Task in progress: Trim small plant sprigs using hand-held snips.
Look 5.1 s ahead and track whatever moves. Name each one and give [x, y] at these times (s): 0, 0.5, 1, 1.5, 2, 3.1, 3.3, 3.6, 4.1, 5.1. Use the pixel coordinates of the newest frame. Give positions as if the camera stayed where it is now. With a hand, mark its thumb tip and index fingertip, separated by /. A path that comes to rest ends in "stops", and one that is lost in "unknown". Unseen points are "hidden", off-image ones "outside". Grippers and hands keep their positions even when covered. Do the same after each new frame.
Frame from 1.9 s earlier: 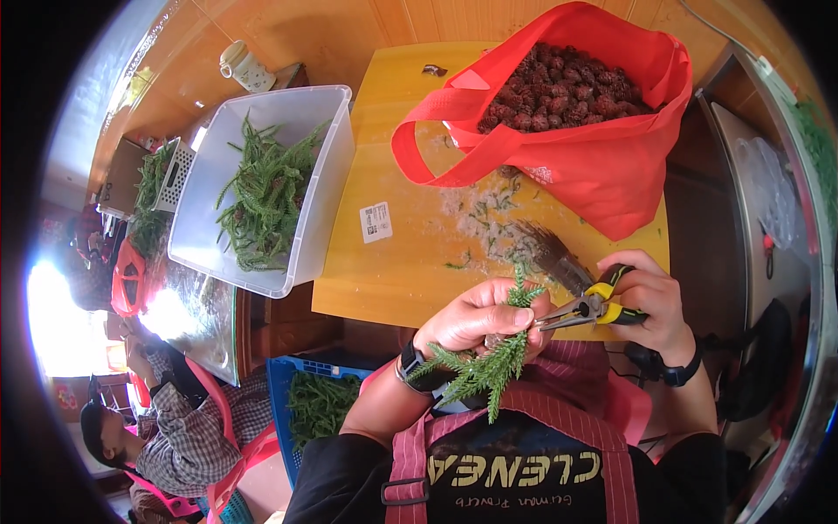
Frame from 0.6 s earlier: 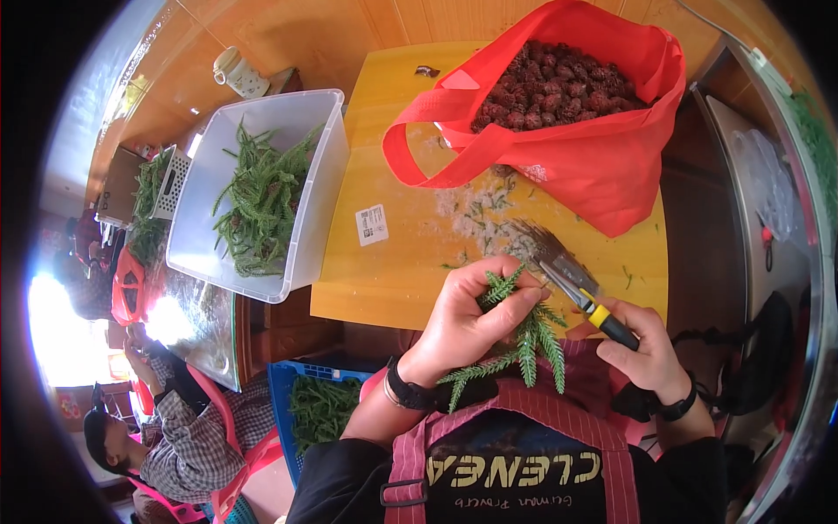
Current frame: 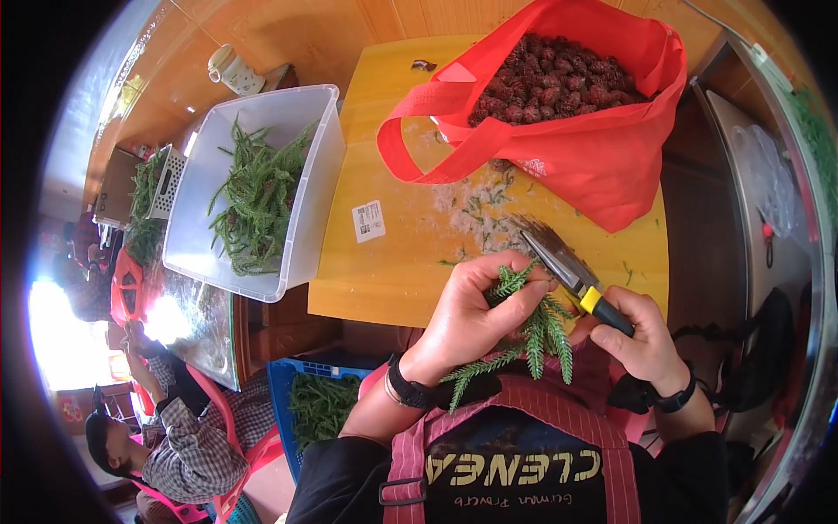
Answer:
yellow and black pliers: [584, 293] [583, 291] [584, 290] [607, 269] [606, 292] [616, 295] [619, 297] [618, 304] [621, 323] [641, 315]
green sprig with pine cone: [530, 314] [532, 312] [534, 312] [524, 291] [527, 288] [529, 304] [534, 306] [527, 305] [516, 308] [505, 316]
left hand: [542, 287]/[548, 289] [540, 284]/[546, 282] [544, 288]/[550, 289] [521, 272]/[523, 264] [523, 288]/[528, 262] [524, 316]/[521, 277] [520, 317]/[524, 278] [520, 311]/[524, 280] [521, 299]/[525, 285] [491, 320]/[491, 285]
right hand: [593, 333]/[583, 318] [586, 328]/[588, 323] [587, 327]/[585, 324] [617, 310]/[615, 294] [613, 332]/[634, 316] [630, 334]/[655, 319] [632, 332]/[662, 320] [639, 338]/[668, 324] [649, 350]/[642, 348] [654, 369]/[662, 361]

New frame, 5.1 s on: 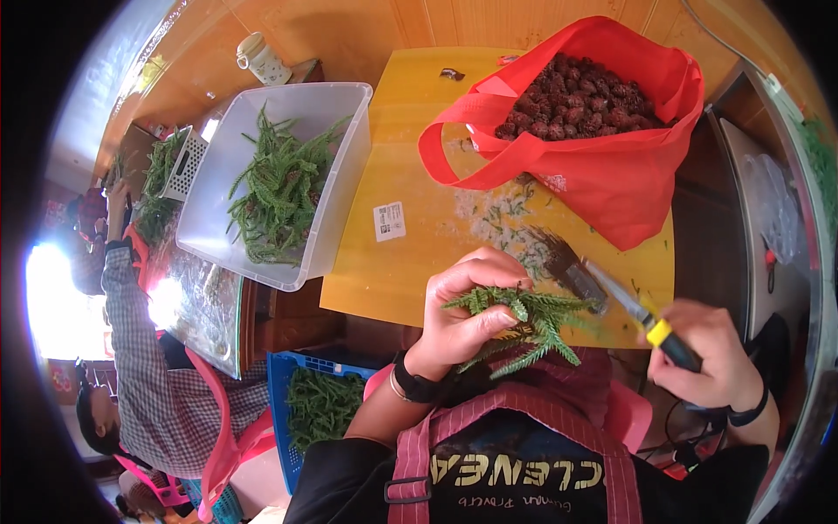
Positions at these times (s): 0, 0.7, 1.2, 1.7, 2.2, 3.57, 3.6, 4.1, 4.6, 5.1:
yellow and black pliers: [652, 326] [621, 306] [627, 312] [624, 311] [627, 307] [647, 289] [649, 286] [595, 272] [590, 261] [636, 260]
green sprig with pine cone: [529, 318] [538, 318] [541, 317] [543, 319] [542, 321] [547, 335] [549, 335] [564, 312] [557, 299] [445, 238]
left hand: [516, 321]/[517, 288] [537, 318]/[528, 303] [543, 311]/[532, 302] [545, 317]/[533, 306] [553, 332]/[543, 307] [541, 340]/[545, 303] [541, 339]/[544, 302] [553, 321]/[540, 291] [555, 311]/[549, 265] [438, 247]/[420, 202]
right hand: [662, 378]/[669, 371] [645, 338]/[665, 325] [650, 342]/[673, 336] [642, 345]/[655, 325] [644, 343]/[657, 323] [656, 331]/[666, 308] [658, 331]/[666, 306] [582, 353]/[593, 303] [584, 311]/[594, 295] [639, 300]/[651, 292]

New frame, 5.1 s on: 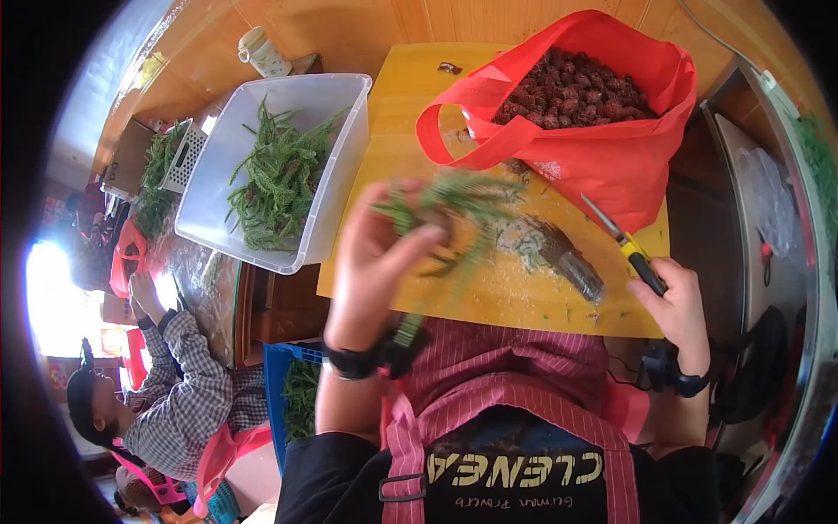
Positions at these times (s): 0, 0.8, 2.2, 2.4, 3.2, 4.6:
wrapped bundle of thin wires: [568, 262] [568, 262] [568, 262] [568, 262] [568, 262] [581, 273]
left hand: [431, 229]/[415, 185] [369, 190]/[371, 161] [537, 183]/[532, 148] [543, 185]/[538, 160] [480, 318]/[479, 314] [568, 266]/[571, 266]
right hand: [632, 286]/[645, 278] [640, 278]/[649, 260] [602, 78]/[599, 78] [599, 83]/[594, 69] [578, 141]/[570, 114] [625, 48]/[626, 28]

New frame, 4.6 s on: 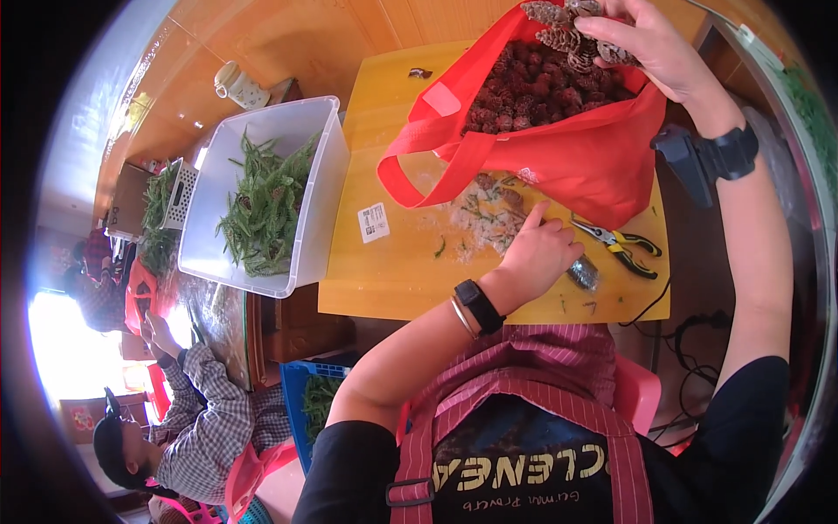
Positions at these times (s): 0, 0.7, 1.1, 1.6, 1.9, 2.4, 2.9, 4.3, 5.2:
wrapped bundle of thin wires: [576, 262] [578, 245] stops
handful of pine cones: [576, 34] [605, 33] [635, 135] [509, 207] [498, 221] [503, 214] stops
bunch of green sprigs: hidden hidden hidden hidden hidden hidden hidden [336, 406] [297, 430]
left hand: [561, 256]/[565, 255] [545, 265]/[548, 253] [508, 291]/[513, 288] [472, 268]/[471, 257] [489, 251]/[479, 216] [404, 294]/[409, 259] [280, 432]/[283, 421] [345, 422]/[332, 425] [298, 439]/[278, 418]
right hand: [579, 23]/[577, 2] [629, 13]/outside [663, 133]/[634, 75] [514, 225]/[506, 204] [512, 229]/[490, 195] [539, 267]/[531, 256] [595, 270]/[602, 271] [600, 406]/[603, 384] [600, 332]/[592, 313]

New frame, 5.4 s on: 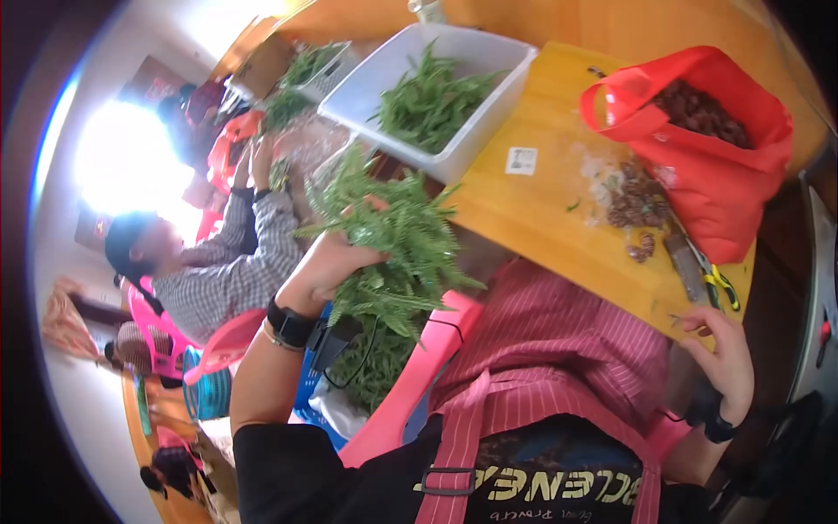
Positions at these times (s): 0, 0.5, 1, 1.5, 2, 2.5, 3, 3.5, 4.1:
bunch of green sprigs: [390, 246] [560, 154] [567, 139] stops
bunch of green sprigs: hidden hidden hidden hidden hidden hidden hidden [362, 354] [482, 161]
left hand: [390, 252]/[391, 209] [584, 145]/[581, 115] [374, 309]/[381, 313] [372, 355]/[377, 364] [288, 170]/[289, 178] [285, 172]/[285, 176] [276, 180]/[276, 181] [339, 343]/[340, 342] [473, 124]/[485, 116]
right hand: [686, 344]/[690, 320] [705, 356]/[713, 334] [701, 346]/[708, 326] [687, 369]/[699, 343] [669, 382]/[684, 353] [669, 383]/[685, 358] [675, 375]/[689, 348] [696, 346]/[698, 319] [698, 337]/[702, 310]

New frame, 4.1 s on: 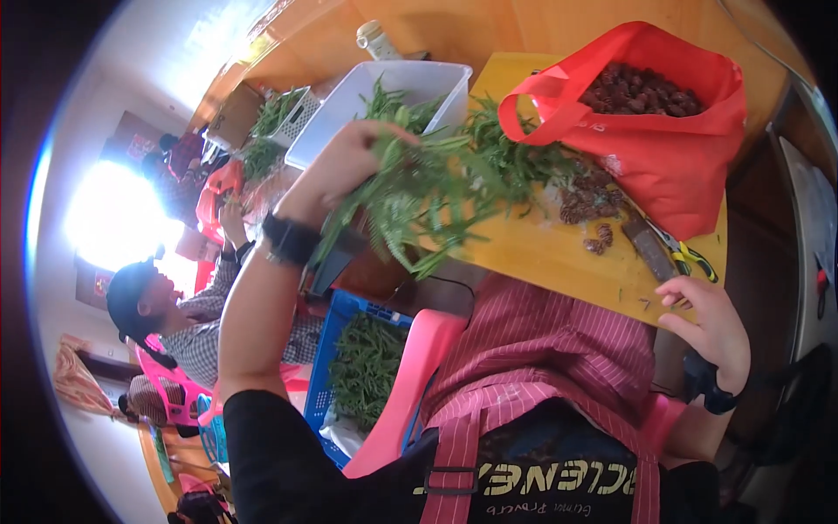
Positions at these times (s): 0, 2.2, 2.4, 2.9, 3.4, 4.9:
red tote bag of pine cones: [647, 126] [647, 126] [652, 117] [657, 125] [666, 132] [668, 120]
bunch of green sprigs: [416, 194] [495, 142] [498, 124] stops
left hand: [405, 161]/[416, 150] [506, 160]/[494, 120] [507, 156]/[499, 129] [594, 123]/[598, 131] [619, 105]/[620, 114] [656, 98]/[657, 92]
right hand: [669, 320]/[669, 293] [691, 206]/[682, 186] [559, 169]/[535, 145] [634, 122]/[637, 86] [708, 152]/[719, 157] [647, 147]/[640, 140]

